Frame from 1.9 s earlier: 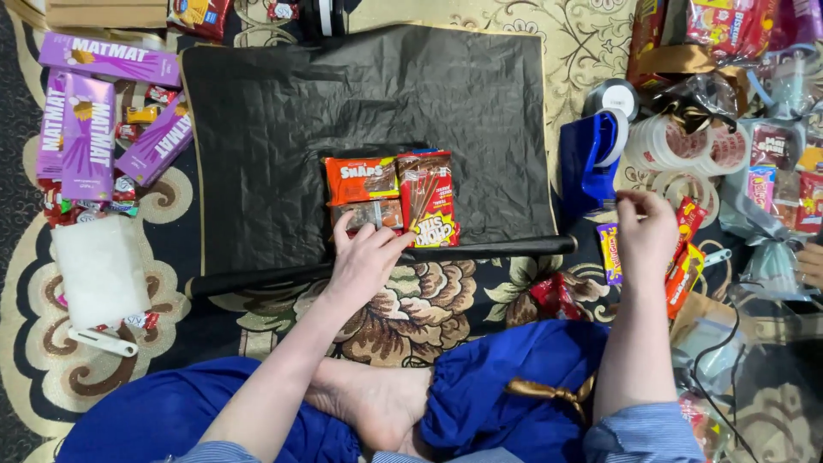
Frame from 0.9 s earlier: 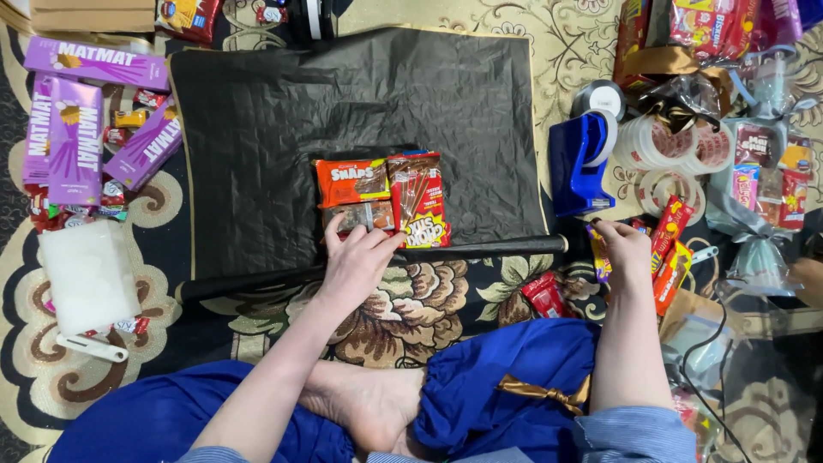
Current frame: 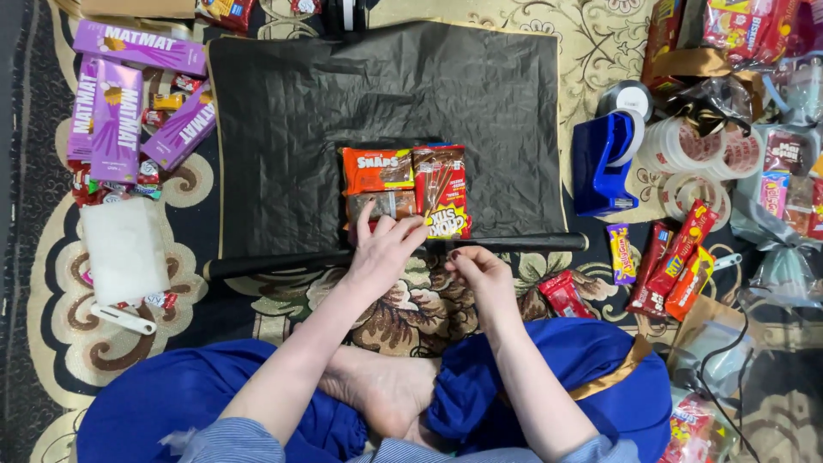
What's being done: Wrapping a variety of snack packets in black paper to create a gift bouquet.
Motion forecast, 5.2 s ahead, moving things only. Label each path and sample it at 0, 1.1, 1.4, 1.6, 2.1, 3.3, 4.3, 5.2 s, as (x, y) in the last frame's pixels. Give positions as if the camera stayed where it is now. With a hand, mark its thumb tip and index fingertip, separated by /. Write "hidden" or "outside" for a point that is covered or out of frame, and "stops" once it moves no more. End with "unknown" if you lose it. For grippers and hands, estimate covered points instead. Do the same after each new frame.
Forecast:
right hand: (455, 259)/(453, 257) (440, 262)/(440, 254) (441, 265)/(445, 259) (440, 260)/(442, 260) (442, 257)/(453, 253) (442, 251)/(444, 245) (472, 239)/(464, 232) (435, 268)/(438, 271)

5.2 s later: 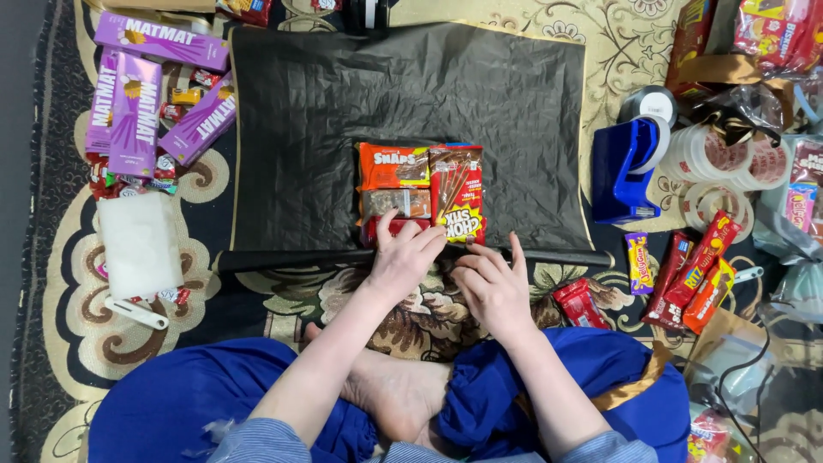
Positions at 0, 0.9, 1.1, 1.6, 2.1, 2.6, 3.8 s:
left hand: (439, 240)/(443, 237) (440, 240)/(444, 236) (438, 238)/(450, 232) (440, 236)/(452, 231) (443, 236)/(452, 232) (447, 236)/(448, 234) (377, 254)/(378, 242)
right hand: (452, 271)/(455, 274) (458, 239)/(463, 236) (459, 237)/(463, 239) (467, 265)/(457, 267) (453, 266)/(451, 265) (451, 267)/(448, 274) (641, 209)/(646, 214)

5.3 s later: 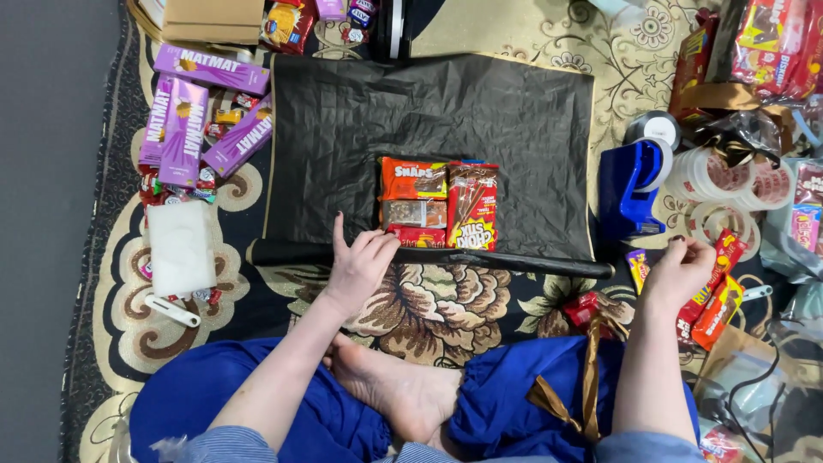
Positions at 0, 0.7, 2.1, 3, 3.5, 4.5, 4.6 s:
black wrapping paper with gold trim: (431, 159) (435, 157) (433, 158) (429, 159) (420, 200) (481, 160) (491, 151)
bundle of snack packets: (438, 205) (438, 205) (438, 205) (437, 204) (426, 232) (477, 199) (482, 187)
strip of clear tape: (674, 237) (419, 253) (422, 254) hidden hidden hidden hidden
left hand: (392, 255)/(397, 238) (398, 246)/(404, 240) (416, 245)/(413, 242) (430, 288)/(424, 274) (419, 295)/(402, 285) (464, 235)/(437, 222) (473, 205)/(447, 197)
right hand: (680, 243)/(682, 241) (425, 258)/(424, 257) (425, 272)/(424, 260) (458, 182)/(459, 164) (497, 158)/(498, 141) (571, 248)/(565, 248) (560, 240)/(551, 236)

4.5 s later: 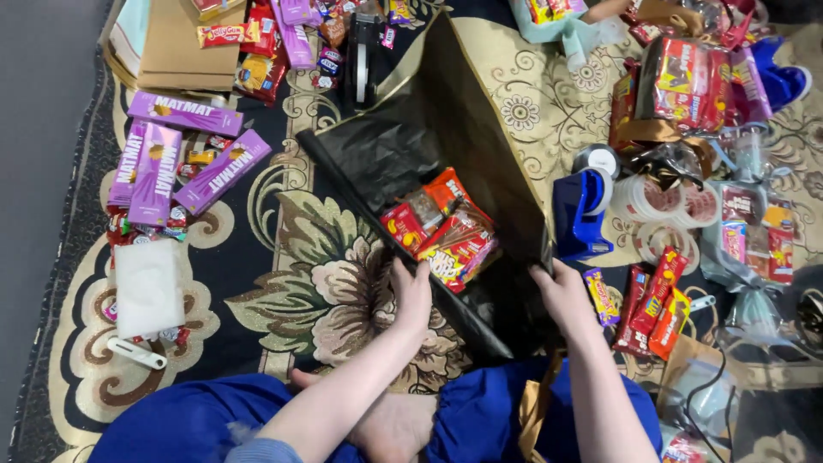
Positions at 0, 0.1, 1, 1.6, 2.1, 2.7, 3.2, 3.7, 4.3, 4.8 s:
black wrapping paper with gold trim: (444, 193) (452, 184) (432, 308) (401, 308) (413, 317) (407, 308) (411, 307) (401, 316) (414, 296) (409, 270)
bundle of snack packets: (442, 230) (447, 218) (429, 288) (417, 265) (415, 265) (412, 257) (415, 259) stops
left hand: (432, 265)/(406, 254) (440, 236)/(415, 229) (417, 283)/(406, 251) (384, 235)/(388, 215) (379, 291)/(394, 263) (372, 271)/(366, 256) (372, 263)/(372, 260) (353, 415)/(370, 351) (239, 364)/(250, 352) (258, 327)/(257, 318)
right hand: (534, 271)/(528, 272) (524, 264)/(515, 260) (422, 386)/(426, 348) (421, 371)/(410, 358) (437, 421)/(434, 373) (408, 317)/(409, 281) (389, 321)/(393, 288) (504, 453)/(492, 374) (597, 373)/(583, 366) (547, 317)/(553, 314)

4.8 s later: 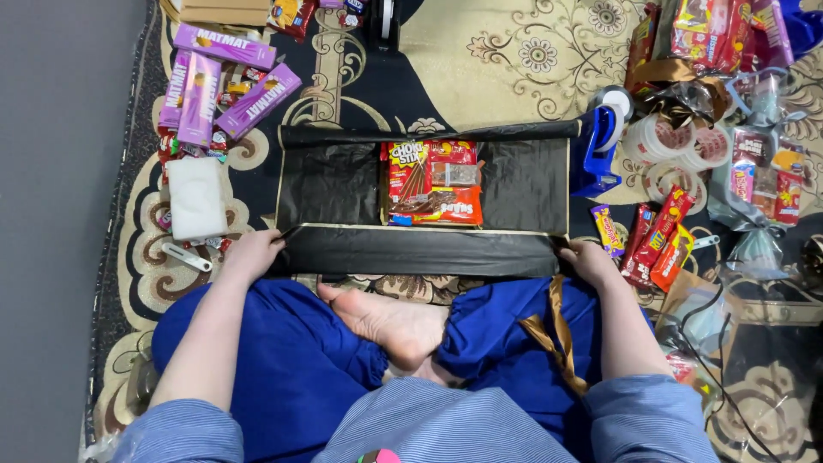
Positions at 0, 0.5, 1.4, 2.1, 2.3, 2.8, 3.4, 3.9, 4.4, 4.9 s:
left hand: (283, 242)/(282, 237) (380, 253)/(388, 241) (375, 268)/(382, 235) (357, 274)/(361, 256) (335, 273)/(343, 253) (283, 253)/(285, 252) (284, 247)/(279, 237) (331, 260)/(331, 255) (337, 253)/(339, 247) (340, 249)/(337, 241)
right hand: (554, 254)/(561, 253) (553, 249)/(559, 250) (496, 282)/(493, 245) (542, 273)/(537, 254) (540, 276)/(535, 254) (552, 262)/(552, 257) (554, 255)/(556, 246) (552, 257)/(548, 247) (494, 253)/(490, 246) (505, 251)/(494, 237)

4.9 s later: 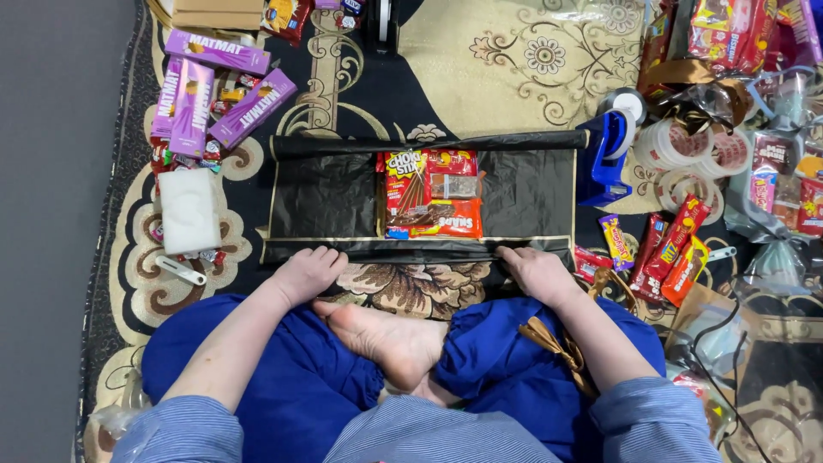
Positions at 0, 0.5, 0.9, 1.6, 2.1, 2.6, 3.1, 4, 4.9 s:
left hand: (343, 263)/(340, 255) (341, 256)/(344, 250) (377, 249)/(375, 243) (377, 241)/(377, 238) (407, 245)/(407, 233) (409, 236)/(414, 228) (424, 230)/(426, 227) stops
right hand: (514, 266)/(503, 251) (476, 255)/(473, 250) (473, 249)/(473, 247) (462, 238)/(464, 241) (445, 241)/(443, 241) (439, 231)/(436, 227) (439, 229)/(436, 228) (641, 183)/(642, 196) (618, 225)/(619, 224)

